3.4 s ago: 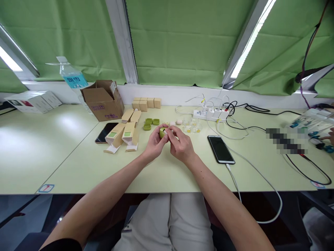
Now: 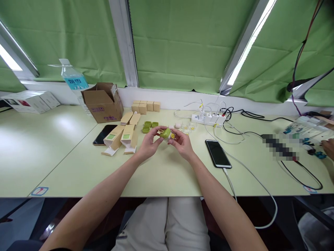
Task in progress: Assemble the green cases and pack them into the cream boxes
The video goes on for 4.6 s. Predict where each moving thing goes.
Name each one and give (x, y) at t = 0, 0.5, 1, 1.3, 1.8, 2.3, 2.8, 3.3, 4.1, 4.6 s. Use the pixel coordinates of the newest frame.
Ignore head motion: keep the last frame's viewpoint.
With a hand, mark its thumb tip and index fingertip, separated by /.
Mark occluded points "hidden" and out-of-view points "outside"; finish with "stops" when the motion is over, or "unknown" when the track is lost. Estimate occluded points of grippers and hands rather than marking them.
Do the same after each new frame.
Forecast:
green case cap: (166, 133) (168, 135) (167, 137) (167, 139) stops
clear case cover with yellow dot: (172, 136) (171, 138) (168, 142) (168, 144) (167, 145) (167, 145) hidden hidden hidden hidden
cream box with green label: (128, 135) (128, 135) (128, 135) (128, 135) (128, 135) (124, 138) (159, 117) (167, 131) (172, 130) (167, 129)
left hand: (164, 136)/(165, 128) (165, 140)/(168, 132) (158, 137)/(162, 128) (153, 135)/(157, 129) (147, 131)/(151, 126) (138, 136)/(131, 129) (160, 129)/(157, 115) (159, 134)/(164, 125) (165, 145)/(168, 124) (166, 134)/(162, 127)
right hand: (167, 141)/(166, 130) (166, 141)/(166, 131) (164, 142)/(169, 134) (165, 144)/(169, 138) (171, 136)/(174, 131) (173, 135)/(173, 131) (166, 143)/(163, 127) (169, 141)/(168, 129) (172, 134)/(174, 127) (171, 139)/(169, 129)

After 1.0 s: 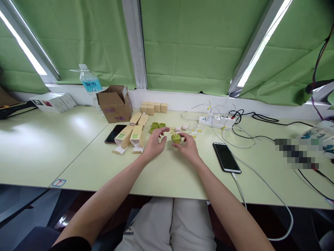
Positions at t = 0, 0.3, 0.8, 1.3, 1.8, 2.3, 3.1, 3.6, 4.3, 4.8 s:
cream box with green label: (137, 135) (137, 135) (137, 135) (133, 138) (169, 119) (176, 132) (180, 131) (176, 130) (175, 130) (169, 126)
left hand: (166, 137)/(170, 129) (161, 136)/(165, 130) (156, 132)/(159, 127) (147, 136)/(140, 129) (169, 130)/(165, 117) (168, 135)/(172, 126) (173, 146)/(177, 126) (174, 135)/(170, 128) (172, 135)/(168, 129) (168, 134)/(161, 119)
right hand: (172, 143)/(176, 135) (172, 145)/(177, 139) (178, 137)/(182, 132) (180, 137)/(181, 132) (173, 144)/(172, 128) (177, 142)/(177, 130) (180, 136)/(182, 128) (179, 140)/(177, 130) (174, 140)/(174, 133) (174, 145)/(170, 130)

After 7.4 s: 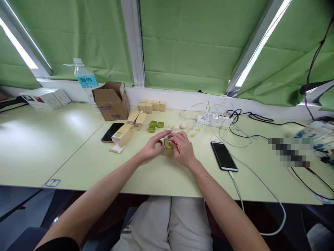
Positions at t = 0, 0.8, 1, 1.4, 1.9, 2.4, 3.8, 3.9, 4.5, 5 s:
cream box with green label: (168, 149) (168, 147) (167, 147) (167, 148) (167, 148) (168, 147) (156, 108) stops
left hand: (167, 146)/(171, 132) (168, 140)/(165, 133) (167, 140)/(165, 133) (165, 143)/(166, 141) (166, 141)/(165, 143) (166, 144)/(164, 147) (164, 118)/(162, 115) (164, 118)/(162, 113) (163, 116)/(160, 111) (155, 127)/(153, 121)
right hand: (171, 141)/(168, 143) (172, 141)/(174, 131) (172, 142)/(172, 134) (171, 143)/(171, 143) (171, 144)/(170, 146) (172, 144)/(172, 149) (181, 138)/(177, 136) (181, 139)/(176, 136) (178, 140)/(175, 138) (172, 147)/(171, 149)

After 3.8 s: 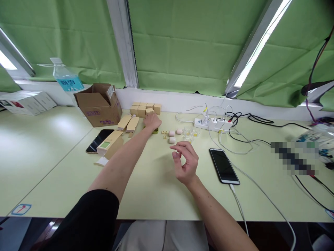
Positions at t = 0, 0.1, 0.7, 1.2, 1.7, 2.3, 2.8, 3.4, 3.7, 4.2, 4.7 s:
green case cap: (155, 131) (155, 131) (155, 131) hidden hidden (150, 134) (153, 136) (163, 140) (164, 142) (165, 145) (167, 148)
small yellow ring stem: (165, 137) (165, 137) (165, 137) (165, 137) (165, 137) (164, 136) (162, 135) (171, 143) (169, 144) (168, 147) hidden
left hand: (158, 123)/(156, 119) (159, 123)/(157, 117) (158, 121)/(154, 115) (148, 134)/(146, 128) (146, 137)/(144, 129) (151, 141)/(148, 129) (154, 143)/(152, 131) (165, 149)/(164, 134) (166, 151)/(164, 137) (167, 154)/(166, 139) (169, 158)/(168, 144)
right hand: (175, 152)/(170, 149) (175, 153)/(170, 149) (172, 153)/(168, 151) (167, 157)/(166, 160) (169, 154)/(167, 157) (167, 139)/(165, 138) (165, 134)/(162, 135) (170, 144)/(172, 139) (172, 146)/(170, 144) (170, 148)/(167, 148) (172, 147)/(167, 149)

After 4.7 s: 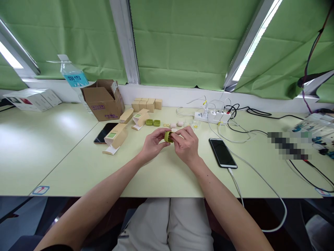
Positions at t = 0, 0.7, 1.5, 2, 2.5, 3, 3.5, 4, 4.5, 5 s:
green case cap: (169, 137) (168, 138) (167, 131) (165, 133) (166, 132) (167, 134) (166, 135) (169, 133) (169, 134) (161, 127)
small yellow ring stem: hidden hidden (163, 131) (161, 133) (162, 132) hidden hidden hidden hidden (157, 126)
left hand: (171, 143)/(170, 131) (172, 145)/(171, 132) (163, 133)/(164, 125) (165, 132)/(165, 134) (163, 130)/(166, 133) (165, 136)/(169, 130) (164, 137)/(168, 130) (164, 135)/(168, 133) (164, 135)/(168, 131) (160, 129)/(161, 125)
right hand: (174, 135)/(170, 136) (171, 135)/(169, 139) (171, 137)/(172, 130) (170, 139)/(167, 136) (172, 138)/(168, 135) (172, 140)/(163, 135) (171, 139)/(160, 137) (171, 138)/(163, 138) (172, 138)/(162, 134) (178, 132)/(177, 122)

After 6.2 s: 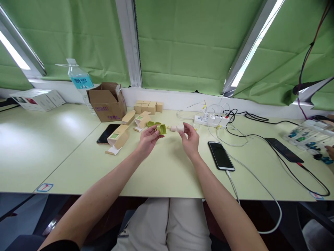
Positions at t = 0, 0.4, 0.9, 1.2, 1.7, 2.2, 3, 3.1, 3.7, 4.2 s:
green case cap: (162, 129) (165, 132) (168, 133) (168, 134) (166, 134) stops
white rounded insert: (181, 128) (172, 134) (173, 135) (172, 135) (170, 134) (168, 137) stops
left hand: (160, 131)/(160, 127) (166, 132)/(166, 126) (169, 134)/(170, 127) (168, 135)/(170, 128) (171, 140)/(169, 129) (169, 136)/(169, 128) (170, 139)/(172, 131) (171, 139)/(172, 131) (169, 140)/(171, 138) (167, 141)/(171, 137)
right hand: (179, 130)/(182, 124) (172, 135)/(171, 131) (171, 135)/(171, 132) (171, 136)/(171, 132) (168, 135)/(167, 134) (169, 140)/(165, 132) stops

